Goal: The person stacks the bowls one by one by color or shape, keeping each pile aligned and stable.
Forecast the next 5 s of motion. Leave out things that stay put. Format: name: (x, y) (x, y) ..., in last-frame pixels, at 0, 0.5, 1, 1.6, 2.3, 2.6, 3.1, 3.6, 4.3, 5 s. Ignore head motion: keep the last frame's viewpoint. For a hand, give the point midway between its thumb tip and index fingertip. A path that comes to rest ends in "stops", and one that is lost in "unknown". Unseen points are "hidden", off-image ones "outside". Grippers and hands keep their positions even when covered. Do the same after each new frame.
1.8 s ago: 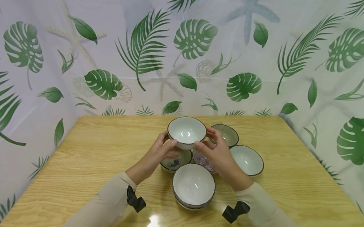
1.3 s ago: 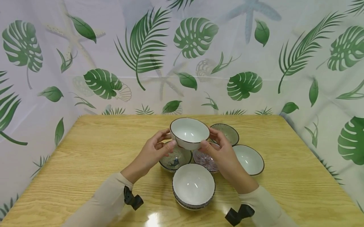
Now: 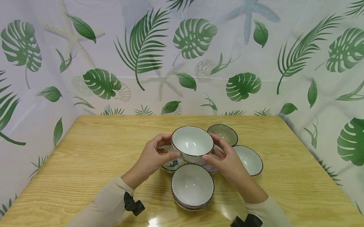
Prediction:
white bowl with brown rim: (192, 143) (194, 148) (195, 153) (196, 161) (194, 171) (194, 174) (193, 178) (193, 180) stops
left hand: (184, 142) (187, 144) (188, 148) (189, 155) (188, 165) (187, 168) (186, 172) stops
right hand: (209, 142) (211, 145) (211, 149) (211, 156) (210, 167) (210, 169) (209, 172) stops

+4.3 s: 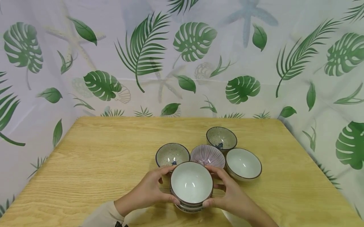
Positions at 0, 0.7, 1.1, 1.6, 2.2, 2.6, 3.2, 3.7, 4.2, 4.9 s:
left hand: (185, 177) (184, 177) (184, 176) (184, 165) (187, 154) (187, 149) (195, 144) (200, 142) (205, 141) (203, 142)
right hand: (208, 178) (207, 176) (209, 171) (210, 169) (212, 166) (221, 161) (255, 146) (258, 156) (257, 159) (258, 159)

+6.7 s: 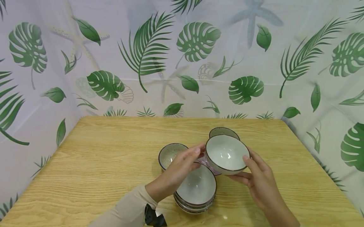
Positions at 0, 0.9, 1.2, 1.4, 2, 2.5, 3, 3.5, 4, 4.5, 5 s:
white bowl with brown rim: (227, 155) (217, 158) (216, 159) (215, 161) (211, 161) (208, 159) (206, 160) (205, 163) (203, 169) (200, 174) (198, 177)
left hand: (206, 143) (202, 145) (202, 145) (201, 146) (198, 145) (196, 145) (195, 149) (194, 156) (192, 158) (192, 163) (191, 167)
right hand: (243, 147) (236, 149) (234, 149) (232, 150) (230, 150) (222, 156) (220, 157) (219, 159) (218, 163) (215, 170) (213, 173)

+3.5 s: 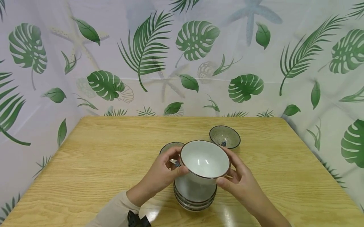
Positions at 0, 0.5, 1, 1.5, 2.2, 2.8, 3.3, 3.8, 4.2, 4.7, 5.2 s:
white bowl with brown rim: (205, 161) (203, 167) (200, 172) (198, 175) (196, 178) stops
left hand: (194, 155) (192, 156) (192, 162) (192, 165) (191, 169) (190, 169) (191, 170) (189, 168) (181, 152) (169, 137) (168, 143)
right hand: (219, 157) (218, 161) (215, 168) (214, 171) (212, 173) (211, 173) (211, 173) (216, 171) (230, 155) (222, 139) (215, 126)

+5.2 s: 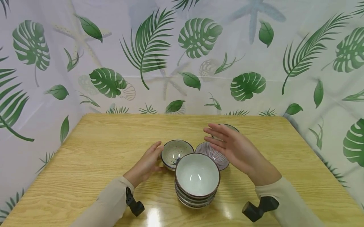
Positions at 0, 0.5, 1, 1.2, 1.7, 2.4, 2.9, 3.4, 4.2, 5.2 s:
speckled blue-rimmed bowl with fish design: (177, 154) (177, 154) (177, 154) (177, 154) (177, 149) (179, 139) (182, 136) (186, 136) (196, 141) (204, 152)
left hand: (170, 141) (174, 145) (173, 146) (173, 146) (172, 143) (173, 133) (174, 129) (176, 128) (180, 131) (189, 145)
right hand: (217, 124) (210, 125) (204, 133) (202, 134) (201, 133) (202, 132) (204, 132) (204, 136) (210, 137) (216, 148)

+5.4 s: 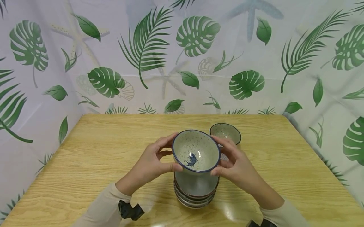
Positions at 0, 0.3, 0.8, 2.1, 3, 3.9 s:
speckled blue-rimmed bowl with fish design: (196, 151) (198, 156) (198, 160) (197, 169) stops
left hand: (187, 146) (190, 151) (190, 154) (190, 162) (190, 162) (188, 155)
right hand: (213, 149) (214, 153) (214, 156) (214, 163) (213, 163) (221, 148)

